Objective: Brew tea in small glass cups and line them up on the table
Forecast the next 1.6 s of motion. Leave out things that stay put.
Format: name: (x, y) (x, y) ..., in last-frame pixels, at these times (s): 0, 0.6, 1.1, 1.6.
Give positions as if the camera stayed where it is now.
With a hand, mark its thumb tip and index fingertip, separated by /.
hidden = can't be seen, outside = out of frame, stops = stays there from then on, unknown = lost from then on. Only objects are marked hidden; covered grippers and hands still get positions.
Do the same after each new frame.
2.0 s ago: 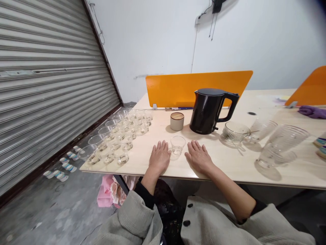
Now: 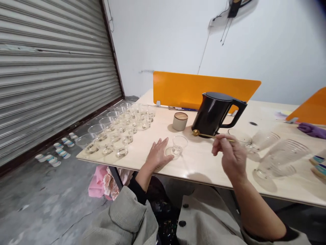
long gold spoon: (210, 136) (181, 142) (180, 145) (180, 146)
left hand: (172, 156)/(168, 139) (179, 153)/(170, 133) (181, 151)/(175, 141) (181, 152)/(175, 141)
right hand: (223, 138)/(217, 138) (184, 139)/(181, 143) stops

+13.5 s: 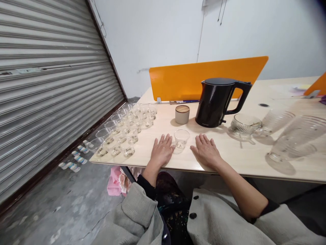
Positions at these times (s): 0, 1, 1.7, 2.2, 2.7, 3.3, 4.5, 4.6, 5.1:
small clear cup: (181, 139) (181, 139) (181, 139) (181, 139) (181, 138) (154, 126) (147, 128) stops
right hand: (192, 146)/(197, 137) (192, 146)/(197, 137) (192, 146)/(196, 137) (192, 145)/(195, 135) (179, 142)/(183, 130) (154, 130)/(158, 123) (153, 131)/(156, 123) (161, 134)/(162, 126) (302, 136)/(301, 134)

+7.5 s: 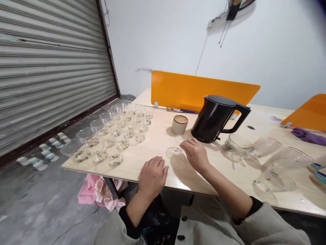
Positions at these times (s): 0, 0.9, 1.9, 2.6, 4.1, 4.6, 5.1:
gray ceramic tea canister: (179, 126) (179, 126) (198, 127) (180, 166) (174, 167) stops
round wooden lid: (181, 119) (181, 119) (199, 122) (184, 160) (206, 165) stops
left hand: (166, 166)/(166, 162) (166, 166)/(167, 162) (166, 166)/(166, 160) (186, 177)/(173, 150) (181, 178)/(169, 154) stops
right hand: (182, 145)/(179, 148) (191, 127)/(193, 121) (193, 126)/(203, 115) (179, 170)/(185, 146) (238, 156)/(254, 150) (247, 145)/(241, 146) unknown

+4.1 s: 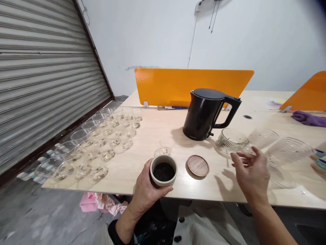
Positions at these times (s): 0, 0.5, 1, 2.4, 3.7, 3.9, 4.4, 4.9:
long gold spoon: hidden (232, 143) hidden (186, 139) hidden hidden hidden hidden
gray ceramic tea canister: (163, 172) (162, 174) (164, 173) (165, 171) (166, 171) (167, 174) (171, 178) (165, 181)
round wooden lid: (198, 166) (198, 166) (198, 166) (198, 166) (198, 166) (197, 165) (197, 164) (167, 179)
left hand: (170, 184)/(155, 159) (168, 185)/(154, 160) (169, 183)/(156, 159) (172, 185)/(156, 157) (171, 184)/(156, 158) (174, 189)/(158, 160) (178, 198)/(163, 163) (173, 187)/(164, 163)
right hand: (231, 154)/(248, 145) (240, 140)/(235, 141) unknown

